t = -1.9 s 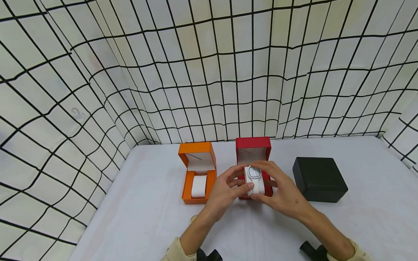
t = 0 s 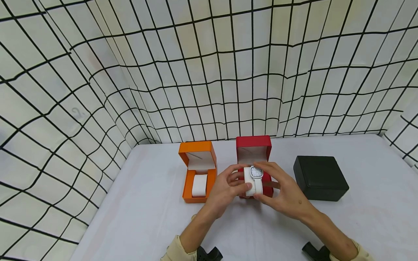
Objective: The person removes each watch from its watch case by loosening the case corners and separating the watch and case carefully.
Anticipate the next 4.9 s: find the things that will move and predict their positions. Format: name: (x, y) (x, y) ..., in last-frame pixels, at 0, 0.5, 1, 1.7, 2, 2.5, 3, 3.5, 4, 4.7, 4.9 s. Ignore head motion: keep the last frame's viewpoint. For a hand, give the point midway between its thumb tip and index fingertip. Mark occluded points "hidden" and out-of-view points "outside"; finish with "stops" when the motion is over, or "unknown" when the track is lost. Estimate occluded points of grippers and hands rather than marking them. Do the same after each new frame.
white wristwatch with silver square face: (257, 176) (257, 177) (257, 177) (258, 178) (258, 178) (259, 178) (264, 177) (264, 179) (263, 182) (261, 188) (261, 190)
white watch cushion: (252, 181) (251, 182) (252, 182) (251, 183) (251, 183) (252, 183) (250, 183) (249, 183) (247, 180) (244, 177) (244, 177)
left hand: (241, 175) (240, 175) (240, 176) (239, 176) (239, 175) (240, 176) (239, 176) (238, 175) (235, 172) (232, 170) (232, 170)
right hand: (245, 180) (245, 180) (246, 181) (248, 181) (247, 181) (249, 173) (253, 172) (252, 172) (253, 175) (252, 180) (252, 183)

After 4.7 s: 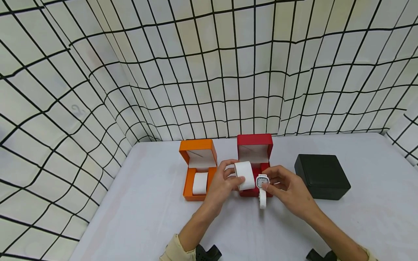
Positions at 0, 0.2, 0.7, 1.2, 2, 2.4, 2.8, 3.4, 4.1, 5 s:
white wristwatch with silver square face: (263, 186) (262, 188) (261, 193) (261, 196) (260, 203) (258, 207) (259, 210) (257, 214) stops
right hand: (254, 179) (253, 181) (251, 187) (251, 189) (250, 197) (249, 200) (248, 202) (247, 207) (246, 212) (253, 190)

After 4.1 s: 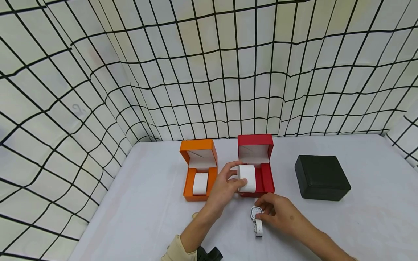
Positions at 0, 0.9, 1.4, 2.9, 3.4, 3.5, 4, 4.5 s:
white watch cushion: (247, 178) (248, 176) (253, 176) (258, 171) stops
right hand: (246, 212) (254, 191) (252, 180) (255, 175) stops

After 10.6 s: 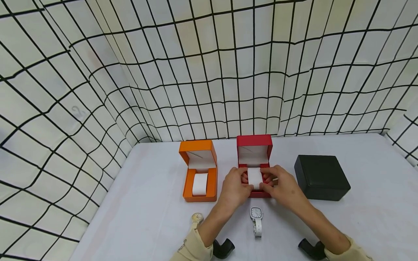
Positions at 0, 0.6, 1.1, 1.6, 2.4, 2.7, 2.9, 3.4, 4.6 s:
left hand: (242, 179) (251, 172) (265, 174) (274, 178) (283, 183) (287, 186) (289, 187) (294, 191) (301, 189)
right hand: (252, 178) (269, 169) (284, 165) (298, 161) (307, 164) (311, 166) (313, 168) (315, 174) (317, 175)

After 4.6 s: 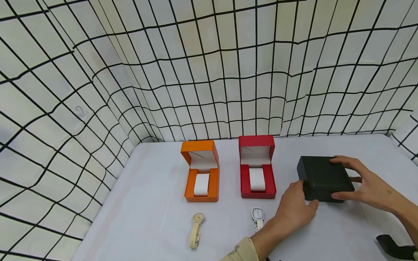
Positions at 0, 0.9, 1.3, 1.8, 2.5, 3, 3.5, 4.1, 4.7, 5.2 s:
left hand: (303, 191) (301, 186) (301, 185) (301, 185) (301, 185) (301, 185) (301, 185) (302, 183) stops
right hand: (320, 176) (321, 176) (321, 174) (321, 169) (320, 164) (320, 160) (321, 157) (322, 156) (321, 156) (322, 151)

